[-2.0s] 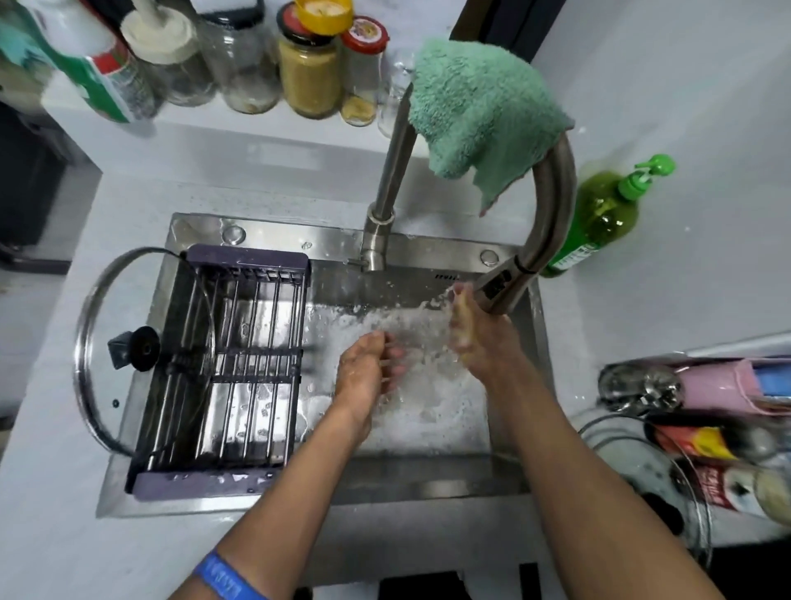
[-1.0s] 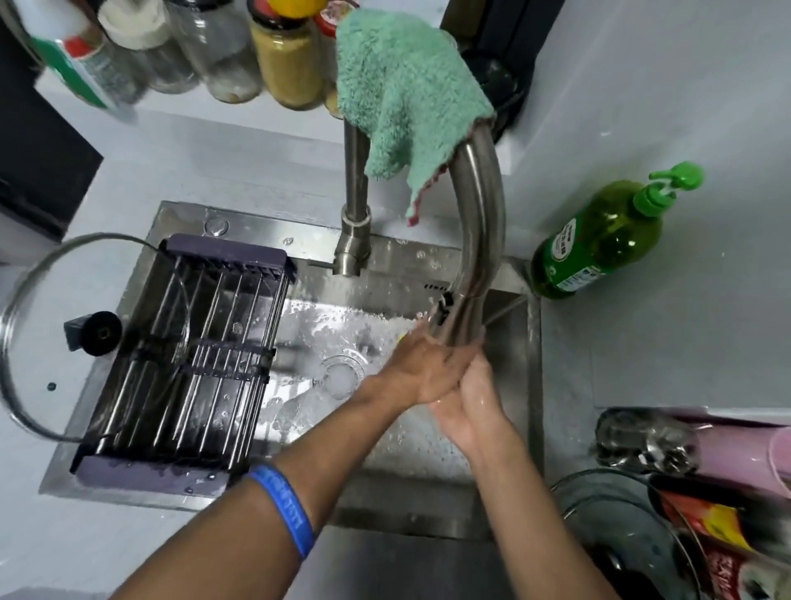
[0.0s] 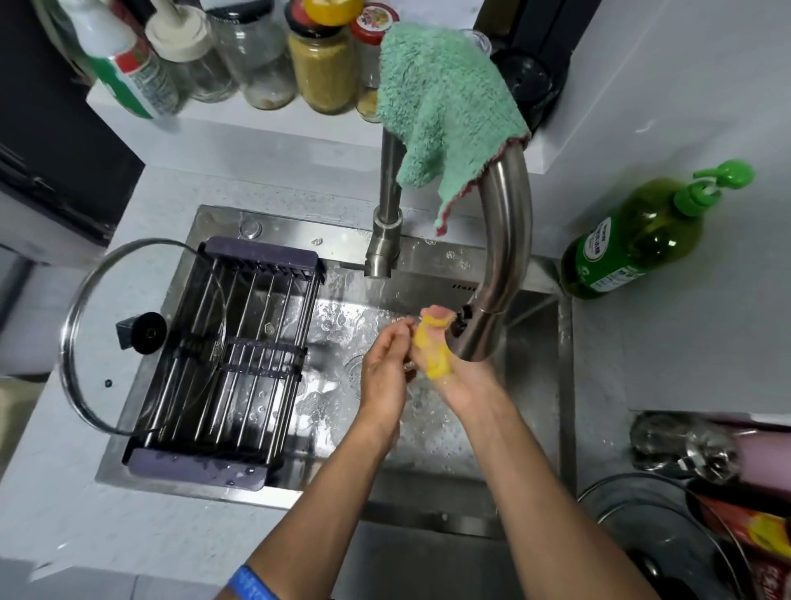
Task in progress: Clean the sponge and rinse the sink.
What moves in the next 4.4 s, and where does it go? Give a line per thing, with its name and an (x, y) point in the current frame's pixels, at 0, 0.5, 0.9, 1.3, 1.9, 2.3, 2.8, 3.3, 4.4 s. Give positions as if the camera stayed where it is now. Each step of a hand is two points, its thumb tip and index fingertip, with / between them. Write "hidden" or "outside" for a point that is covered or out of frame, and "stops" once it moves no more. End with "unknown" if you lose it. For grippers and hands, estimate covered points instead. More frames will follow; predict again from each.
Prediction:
yellow and green sponge: (433, 346) (438, 370) (443, 389) (455, 383) (471, 375) (442, 353) (442, 349) (448, 370) (441, 348)
left hand: (402, 330)/(423, 326) (408, 351)/(428, 336) (469, 321)/(473, 339) (472, 345)/(469, 349) (451, 309)/(455, 318) (383, 340)/(408, 347) (375, 350)/(398, 352) (426, 350)/(443, 343) (354, 329)/(392, 342)
right hand: (421, 310)/(428, 315) (441, 330)/(440, 341) unknown

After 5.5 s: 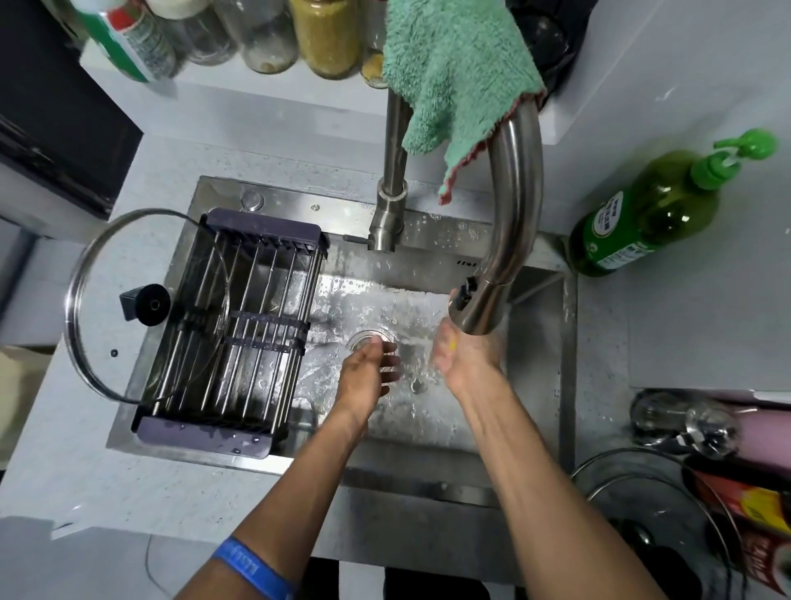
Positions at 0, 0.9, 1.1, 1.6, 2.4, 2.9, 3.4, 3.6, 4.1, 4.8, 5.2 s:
yellow and green sponge: (452, 343) (455, 352) (473, 346) (426, 224) (437, 223) stops
small glass lid with black knob: (648, 538) (648, 538) (648, 538) (648, 538) (648, 538) (640, 567) (595, 477) (469, 394) (445, 361) (419, 325) (420, 346)
left hand: (379, 340)/(398, 347) (424, 313)/(443, 325) (430, 345)/(449, 353) (421, 374)/(419, 359) (553, 515)/(568, 506) (544, 534)/(573, 528) (488, 471)/(503, 477) (421, 422)/(440, 436) (390, 373)/(397, 343) (384, 354)/(387, 310) (375, 347)/(377, 315)
right hand: (446, 313)/(446, 318) (445, 311)/(454, 315) (480, 298)/(477, 306) (445, 241)/(441, 223) (620, 529)/(628, 514) (652, 589)/(685, 585) (597, 487)/(623, 475) (496, 408)/(493, 396) (518, 356)/(467, 360) (457, 345)/(449, 332) (474, 345)/(471, 327)

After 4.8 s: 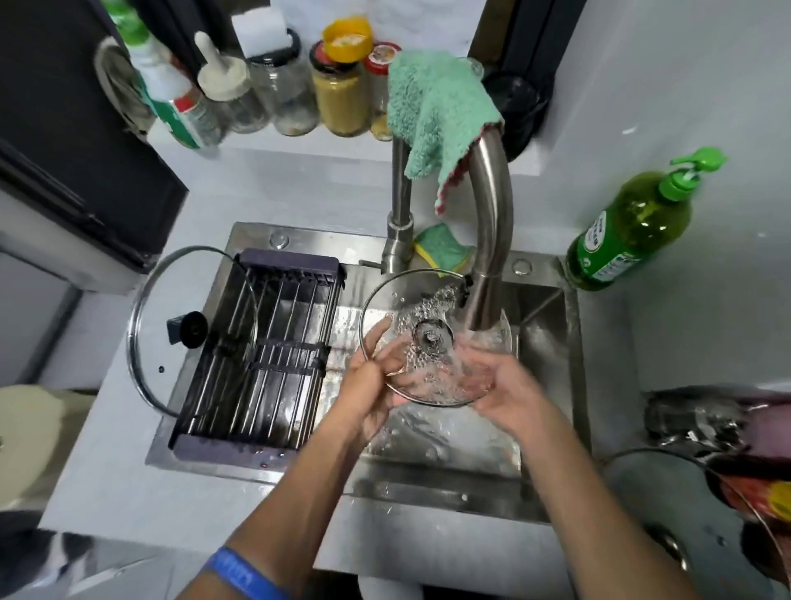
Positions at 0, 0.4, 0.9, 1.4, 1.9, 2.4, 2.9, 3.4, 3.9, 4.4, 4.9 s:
small glass lid with black knob: (430, 338) (432, 359) (454, 355) (476, 350) (485, 340) (423, 374) (456, 370) (455, 370) (455, 370) (471, 335) (365, 361)
left hand: (398, 360)/(399, 321) (390, 355)/(391, 326) (409, 345)/(401, 323) (422, 342)/(418, 317) (451, 376)/(445, 366) (392, 403)/(403, 377) (394, 418)/(408, 417) (423, 393)/(419, 374) (416, 405)/(446, 370) (419, 360)/(410, 342) (345, 405)/(335, 357)
right hand: (464, 348)/(457, 340) (481, 350)/(478, 336) (498, 348)/(500, 339) (508, 355)/(516, 337) (516, 360)/(516, 339) (487, 356)/(463, 358) (466, 370)/(479, 370) (452, 376)/(468, 367) (491, 381)/(493, 352) (491, 360)/(497, 332) (451, 342)/(431, 340)

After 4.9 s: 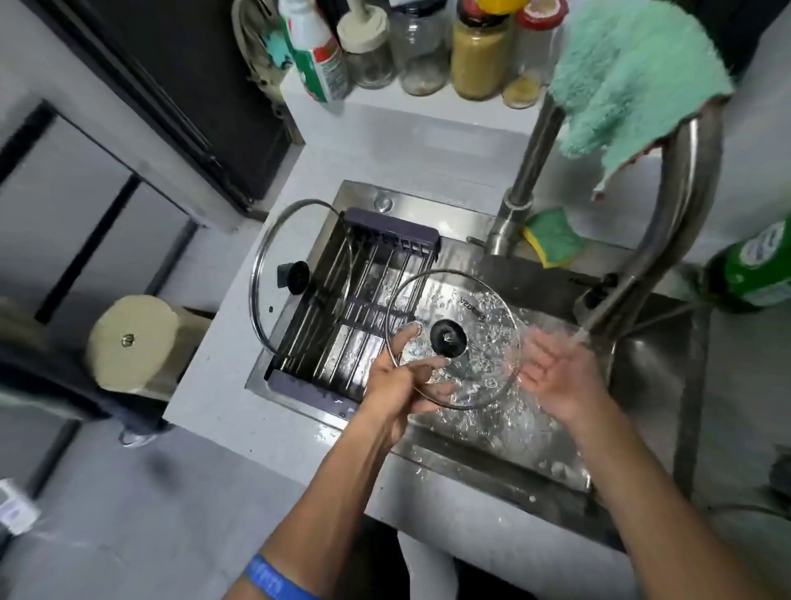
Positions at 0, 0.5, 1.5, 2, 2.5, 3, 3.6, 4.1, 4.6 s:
small glass lid with black knob: (452, 339) (331, 283) (327, 291) stops
large steel-rimmed glass lid: (729, 563) (729, 563) (729, 563) outside outside (585, 423) (640, 427) (561, 401) (559, 411)
left hand: (429, 379)/(426, 330) (308, 333)/(308, 283) (430, 348)/(435, 325) (664, 546)/(690, 550) (521, 481)/(538, 453) (462, 383)/(471, 366) (491, 361)/(486, 343) (476, 400)/(476, 360) (456, 384)/(464, 350)
right hand: (548, 338)/(524, 331) (559, 358)/(538, 358) (608, 375)/(599, 371) outside (716, 558)/(714, 554) (605, 407)/(597, 393) (622, 422)/(620, 408) (556, 416)/(548, 397) (659, 415)/(598, 390)

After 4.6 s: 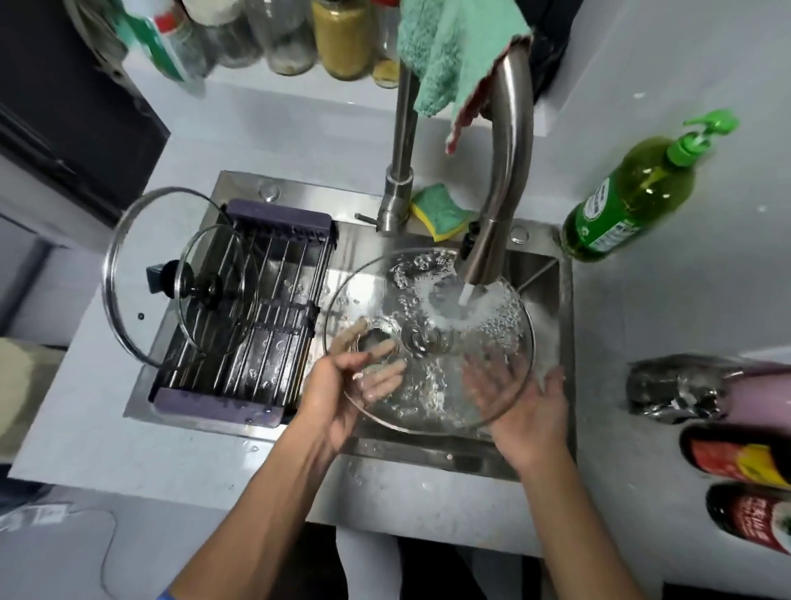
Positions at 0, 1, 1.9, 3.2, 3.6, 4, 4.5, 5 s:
large steel-rimmed glass lid: (428, 339) (432, 333) (467, 332) (295, 305) (253, 333) (208, 357) (237, 311) (237, 279)
steel pull-out faucet spray head: (483, 252) (483, 252) (483, 252) (465, 266) (352, 281) (261, 221) (343, 252) (378, 280)
left hand: (363, 360)/(367, 326) (409, 343)/(411, 318) (392, 373)/(382, 345) (267, 372)/(257, 320) (236, 396)/(216, 349) (196, 422)/(166, 382) (216, 379)/(190, 331) (199, 351)/(198, 308)
right hand: (541, 353)/(492, 342) (446, 309)/(458, 314) (523, 355)/(531, 318) (439, 247)/(463, 260) (337, 281)/(358, 279) (244, 225)/(258, 224) (328, 258)/(337, 252) (362, 282)/(374, 276)

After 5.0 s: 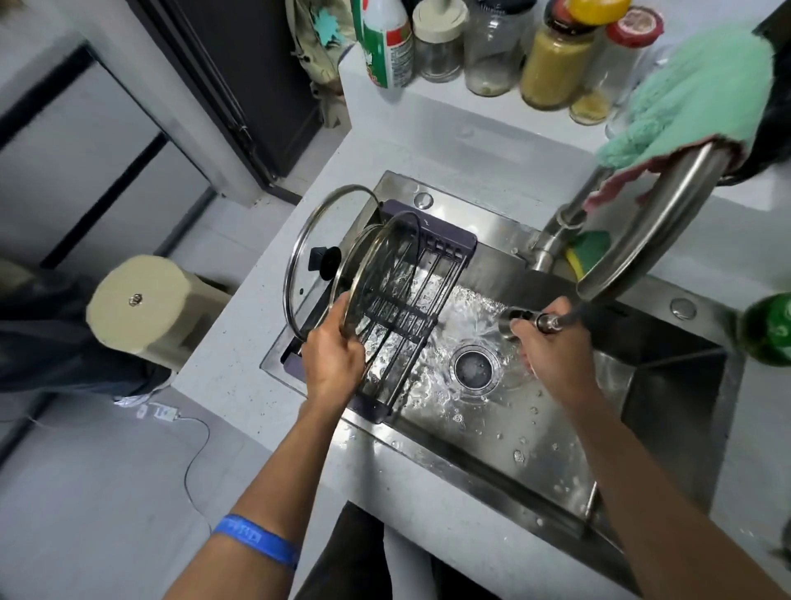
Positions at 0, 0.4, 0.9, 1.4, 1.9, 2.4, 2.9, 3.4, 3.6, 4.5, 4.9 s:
steel pull-out faucet spray head: (525, 323) (518, 331) (597, 327) (572, 305) (699, 343) (709, 388) (679, 425) (518, 385) (464, 346) (566, 367) (581, 360)
left hand: (340, 337)/(348, 298) (340, 331)/(340, 285) (361, 346)/(347, 305) (444, 426)/(462, 399) (468, 458)/(485, 438) (435, 456)/(439, 439) (445, 455)/(435, 448) (427, 454)/(428, 456) (423, 450)/(427, 449) (434, 453)/(436, 453) (442, 457)/(438, 450)
right hand: (511, 322)/(526, 319) (502, 330)/(524, 337) (569, 320)/(588, 324) (553, 298)/(564, 292) (684, 335)/(705, 338) (683, 377)/(709, 382) (654, 413)/(672, 437) (509, 381)/(524, 387) (460, 343)/(467, 348) (558, 357)/(566, 364) (555, 357)/(566, 358)

